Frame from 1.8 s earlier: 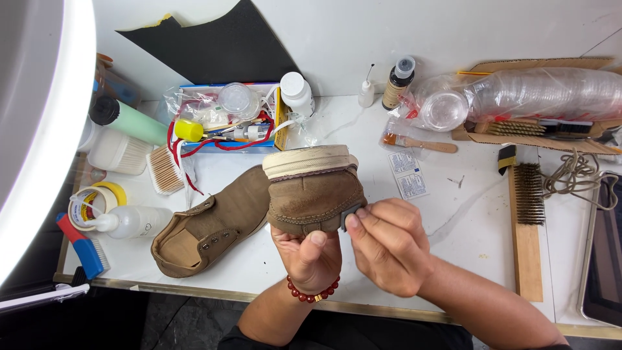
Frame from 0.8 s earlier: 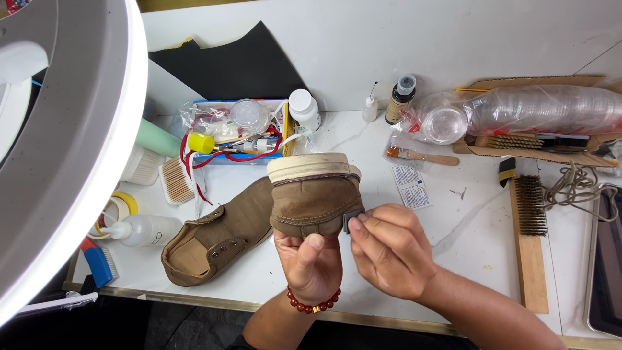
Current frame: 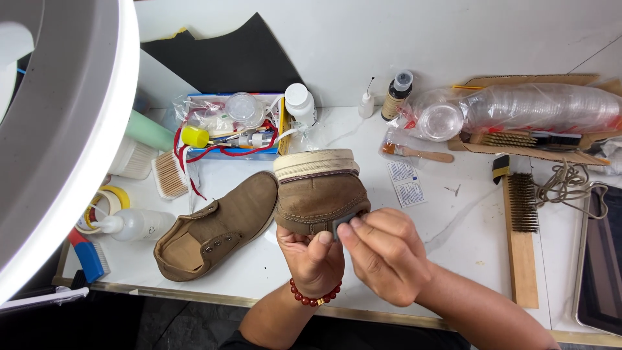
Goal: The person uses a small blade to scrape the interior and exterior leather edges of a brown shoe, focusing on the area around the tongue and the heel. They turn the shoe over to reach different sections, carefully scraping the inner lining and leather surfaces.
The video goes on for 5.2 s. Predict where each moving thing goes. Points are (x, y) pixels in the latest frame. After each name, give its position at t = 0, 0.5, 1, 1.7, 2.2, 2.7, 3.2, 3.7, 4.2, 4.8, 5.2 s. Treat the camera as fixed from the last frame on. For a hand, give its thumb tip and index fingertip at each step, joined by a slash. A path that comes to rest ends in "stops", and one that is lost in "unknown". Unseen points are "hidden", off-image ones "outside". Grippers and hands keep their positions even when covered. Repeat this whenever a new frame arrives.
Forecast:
brown leather shoe: (320, 192) (326, 197) (310, 197) (323, 206) (325, 206) (322, 207) (319, 206) stops
small dark gray blade: (342, 225) (344, 234) (369, 221) (367, 237) (367, 238) (365, 238) (360, 233) (355, 233) (369, 231) (356, 236) (352, 239)
left hand: (324, 237)/(307, 200) (335, 239)/(318, 208) (316, 238)/(305, 198) (336, 242)/(332, 209) (343, 244)/(328, 210) (340, 244)/(329, 212) (334, 244)/(323, 213) (327, 243)/(319, 214) (318, 239)/(313, 206) (317, 246)/(313, 218) (322, 246)/(316, 220)
right hand: (356, 223)/(349, 220) (362, 223)/(350, 227) (376, 222)/(371, 216) (375, 239)/(376, 234) (376, 239)/(378, 237) (373, 239)/(377, 239) (368, 238)/(372, 238) (365, 236)/(371, 236) (375, 233)/(380, 231) (364, 238)/(366, 236) (360, 242)/(362, 238)

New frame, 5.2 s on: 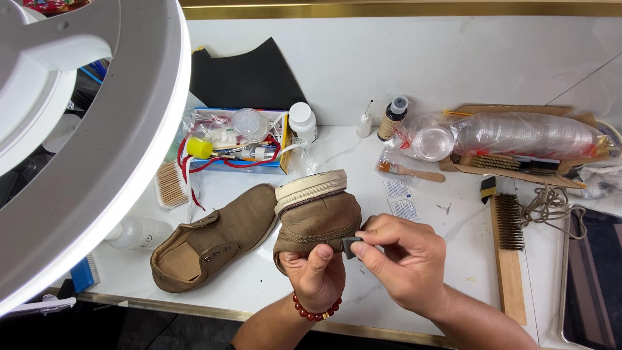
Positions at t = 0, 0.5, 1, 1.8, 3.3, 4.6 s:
brown leather shoe: (317, 214) (315, 212) (313, 217) (317, 215) (293, 217) (307, 231)
small dark gray blade: (351, 245) (353, 244) (349, 248) (344, 248) (326, 245) (327, 277)
left hand: (322, 252)/(317, 226) (326, 250)/(318, 220) (317, 255)/(312, 220) (313, 250)/(313, 215) (280, 258)/(286, 221) (303, 273)/(301, 244)
right hand: (359, 248)/(361, 244) (359, 245)/(363, 242) (358, 245)/(362, 241) (354, 246)/(357, 241) (333, 247)/(335, 243) (336, 273)/(337, 273)

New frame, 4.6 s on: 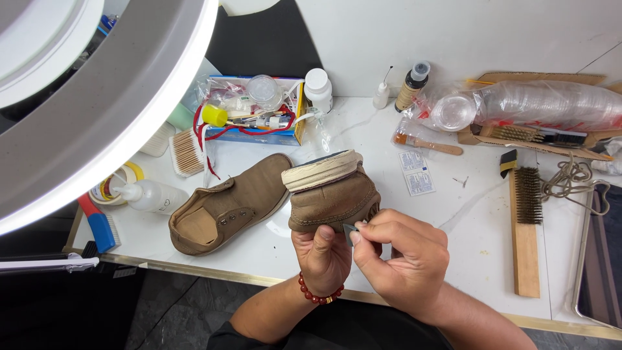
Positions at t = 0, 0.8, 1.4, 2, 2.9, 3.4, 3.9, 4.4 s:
brown leather shoe: (328, 191) (317, 189) (321, 189) (317, 196) (332, 192) (338, 189) (345, 183) (345, 182)
small dark gray blade: (350, 232) (363, 205) (353, 218) (361, 217) (370, 217) (368, 218) (369, 217) (365, 229)
left hand: (323, 231)/(322, 204) (305, 228)/(311, 195) (308, 232)/(311, 202) (308, 240)/(310, 198) (331, 233)/(327, 201) (338, 229)/(331, 197) (350, 224)/(341, 192) (350, 220)/(343, 188)
right hand: (358, 229)/(361, 228) (366, 207)/(371, 203) (364, 217)/(368, 216) (368, 218)/(375, 215) (380, 218)/(381, 212) (382, 218)/(378, 215) (389, 222)/(380, 217) (381, 228)/(379, 223)

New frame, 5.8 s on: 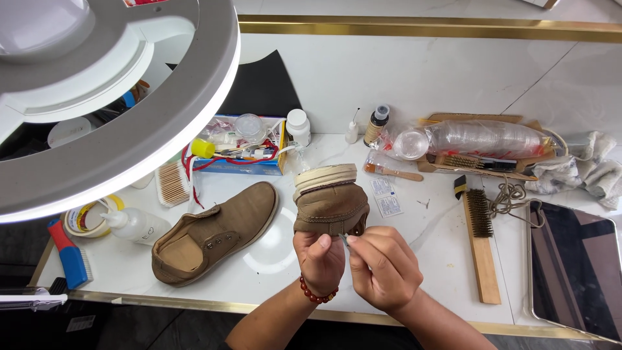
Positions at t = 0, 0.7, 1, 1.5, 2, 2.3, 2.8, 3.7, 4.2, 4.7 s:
brown leather shoe: (330, 200) (341, 203) (342, 203) (340, 203) (340, 200) (341, 202) (341, 206) stops
small dark gray blade: (346, 239) (367, 235) (366, 238) (368, 233) (373, 230) (373, 232) (372, 233) (372, 231) (373, 235) (370, 236)
left hand: (324, 240)/(326, 204) (347, 238)/(351, 208) (348, 237)/(350, 208) (348, 238)/(351, 211) (351, 236)/(355, 210) (353, 237)/(357, 214) (354, 240)/(359, 217) (349, 244)/(351, 218) (352, 244)/(357, 221) (350, 246)/(355, 223)
right hand: (359, 237)/(359, 234) (372, 238)/(376, 234) (372, 238)/(376, 234) (375, 233)/(381, 231) (377, 233)/(382, 230) (378, 232)/(383, 228) (376, 233)/(381, 229) stops

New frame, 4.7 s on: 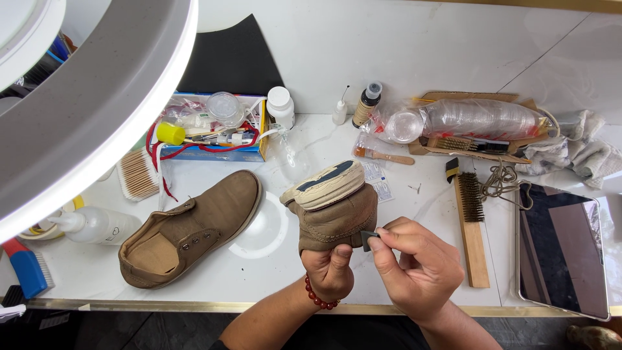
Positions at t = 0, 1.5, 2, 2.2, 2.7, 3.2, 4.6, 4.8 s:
brown leather shoe: (332, 205) (332, 194) (332, 194) (344, 192) (348, 185) (334, 202) (348, 234) (356, 228)
small dark gray blade: (368, 238) (386, 231) (386, 257) (433, 225) (459, 230) (434, 189) (411, 176) (412, 187)
left hand: (344, 248)/(350, 220) (341, 235)/(345, 205) (335, 229)/(343, 202) (346, 224)/(352, 198) (376, 224)/(350, 214) (373, 240)/(357, 228) (337, 287)/(351, 281) (346, 260)/(363, 244)
right hand: (374, 238)/(380, 234) (391, 231)/(399, 227) (392, 254)/(402, 253) (440, 225)/(436, 219) (472, 224)/(467, 220) (445, 185)/(436, 182) (420, 172)/(414, 170) (421, 182)/(417, 181)

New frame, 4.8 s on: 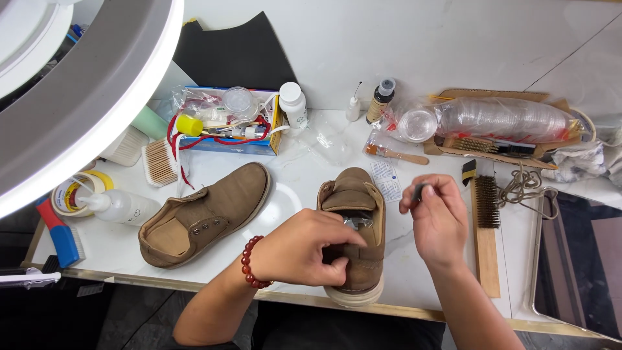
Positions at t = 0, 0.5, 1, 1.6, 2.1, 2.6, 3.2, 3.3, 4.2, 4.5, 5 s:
brown leather shoe: (353, 233) (365, 228) (363, 226) (359, 225) (353, 230) (353, 225) (354, 230) (353, 231) (352, 230) (350, 233) (352, 223)
small dark gray blade: (419, 192) (393, 253) (389, 251) (376, 246) (370, 250) (370, 250) (372, 228) (364, 248) (374, 261) (370, 264) (385, 270)
left hand: (341, 265)/(358, 251) (365, 260)/(383, 243) (364, 244)/(372, 224) (362, 242)/(357, 227) (358, 247)/(353, 236) (356, 250)/(344, 244) (347, 248)/(339, 246) (346, 248)/(338, 246) (354, 256)/(340, 255) (356, 262)/(339, 261) (360, 265)/(341, 268)
right hand: (429, 187)/(425, 186) (403, 255)/(401, 243) (394, 252)/(394, 243) (384, 250)/(384, 238) (378, 252)/(377, 240) (377, 247)/(379, 237) (378, 237)/(376, 227) (375, 245)/(373, 235) (376, 259)/(376, 252) (375, 261)/(373, 254) (392, 272)/(393, 260)

